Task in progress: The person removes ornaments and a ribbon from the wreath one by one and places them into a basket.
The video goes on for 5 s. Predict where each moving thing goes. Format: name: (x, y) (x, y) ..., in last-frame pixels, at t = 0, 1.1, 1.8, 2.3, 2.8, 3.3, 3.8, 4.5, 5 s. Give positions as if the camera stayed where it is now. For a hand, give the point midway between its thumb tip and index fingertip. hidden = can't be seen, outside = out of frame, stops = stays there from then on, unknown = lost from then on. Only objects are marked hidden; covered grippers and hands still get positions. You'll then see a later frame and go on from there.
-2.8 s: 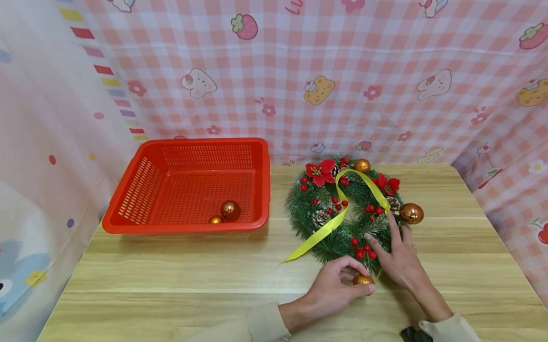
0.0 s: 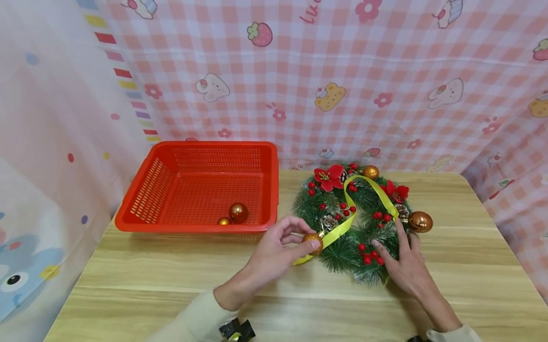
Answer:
textured gold ball ornament: (313, 243) (246, 199) (240, 193) (246, 195) (248, 217) hidden hidden hidden hidden
left hand: (312, 234) (245, 192) (240, 186) (243, 183) (251, 182) (270, 189) (279, 195) stops
right hand: (382, 226) (382, 226) (381, 226) (381, 227) (381, 226) (381, 227) (381, 227) (386, 224) (360, 220)

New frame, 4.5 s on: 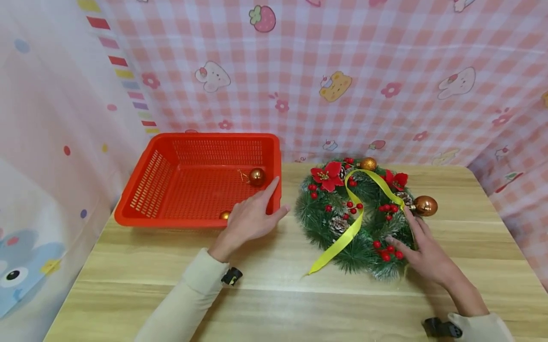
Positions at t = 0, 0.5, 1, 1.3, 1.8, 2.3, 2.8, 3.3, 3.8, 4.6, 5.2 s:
green Christmas wreath: (356, 217) (356, 217) (359, 217) (359, 216) (357, 218) (358, 215) (366, 214) (367, 214) (362, 216) (354, 220) (353, 224)
textured gold ball ornament: (369, 164) (369, 164) (369, 164) (370, 166) (359, 166) (344, 167) (340, 172) (340, 173) (333, 180) (322, 190) (319, 204)
large shiny copper ball ornament: (425, 206) (425, 206) (425, 206) (429, 208) (421, 199) (407, 180) (396, 162) (396, 163) (379, 161) (356, 158) (343, 162)
yellow satin ribbon: (355, 199) (355, 199) (350, 192) (350, 191) (347, 190) (340, 193) (346, 194) (346, 196) (341, 199) (334, 204) (333, 212)
right hand: (391, 219) (365, 216) (320, 199) (321, 202) (319, 212) (329, 228) (358, 234) (403, 220) unknown

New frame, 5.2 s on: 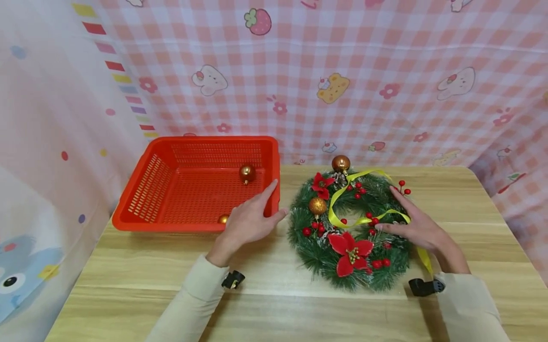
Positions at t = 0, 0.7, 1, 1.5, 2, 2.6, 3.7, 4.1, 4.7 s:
textured gold ball ornament: (317, 206) (318, 205) (316, 203) (317, 204) (318, 206) (321, 208) (303, 194) (280, 186) (252, 185)
left hand: (281, 193) (309, 186) (320, 192) (320, 196) (320, 198) (323, 201) (304, 187) (281, 179) (255, 178)

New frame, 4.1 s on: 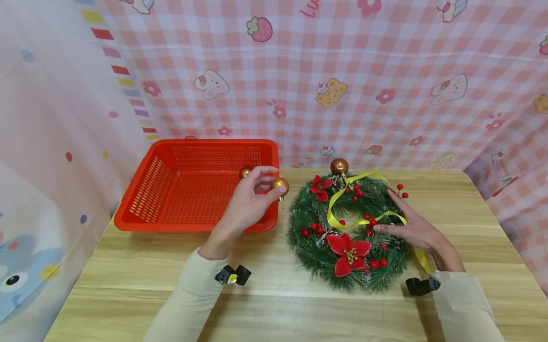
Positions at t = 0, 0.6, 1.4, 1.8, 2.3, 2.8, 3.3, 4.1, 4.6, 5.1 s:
textured gold ball ornament: (280, 186) (252, 185) (240, 190) (240, 172) stops
large shiny copper ball ornament: (339, 167) (339, 167) (339, 167) (339, 167) (337, 168) (334, 169) (334, 169) (324, 167) (310, 175) (312, 174)
yellow satin ribbon: (330, 218) (330, 218) (330, 218) (330, 218) (332, 220) (334, 222) (333, 222) (336, 221) (345, 222) (346, 223)
left hand: (281, 180) (256, 179) (242, 185) (242, 186) (264, 187) (281, 193) stops

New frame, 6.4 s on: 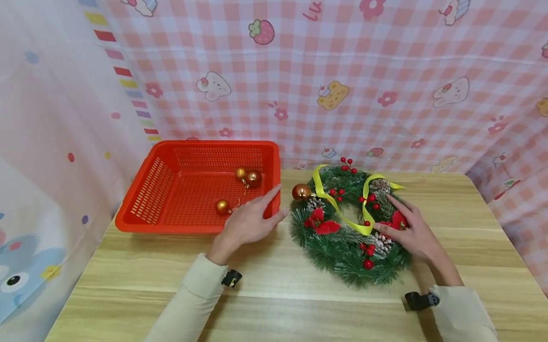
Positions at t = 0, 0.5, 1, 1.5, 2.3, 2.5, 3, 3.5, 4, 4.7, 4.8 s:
large shiny copper ball ornament: hidden (302, 194) (307, 192) (306, 192) (316, 190) (318, 187) (324, 180) (330, 185) (328, 190) (332, 189) (334, 188)
yellow satin ribbon: hidden (351, 224) (351, 224) (351, 224) (351, 220) (353, 218) (355, 215) stops
left hand: (283, 195) (288, 192) (316, 188) (308, 187) (319, 187) (320, 184) (327, 177) (333, 181) (333, 189) (336, 185) (339, 183)

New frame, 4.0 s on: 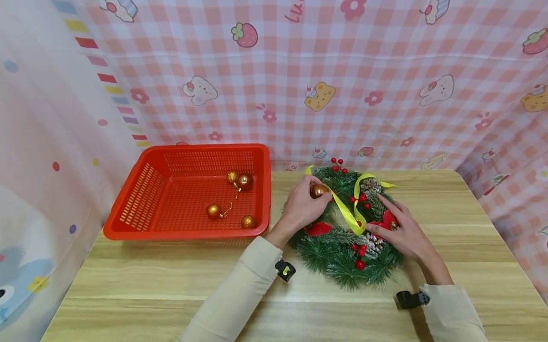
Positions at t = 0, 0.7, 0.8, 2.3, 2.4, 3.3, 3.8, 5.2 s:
large shiny copper ball ornament: (319, 191) (322, 190) (324, 189) (332, 182) (330, 181) (320, 179) (307, 176) (323, 179)
left hand: (323, 189) (327, 185) (329, 184) (333, 176) (332, 176) (324, 174) (310, 172) (326, 176)

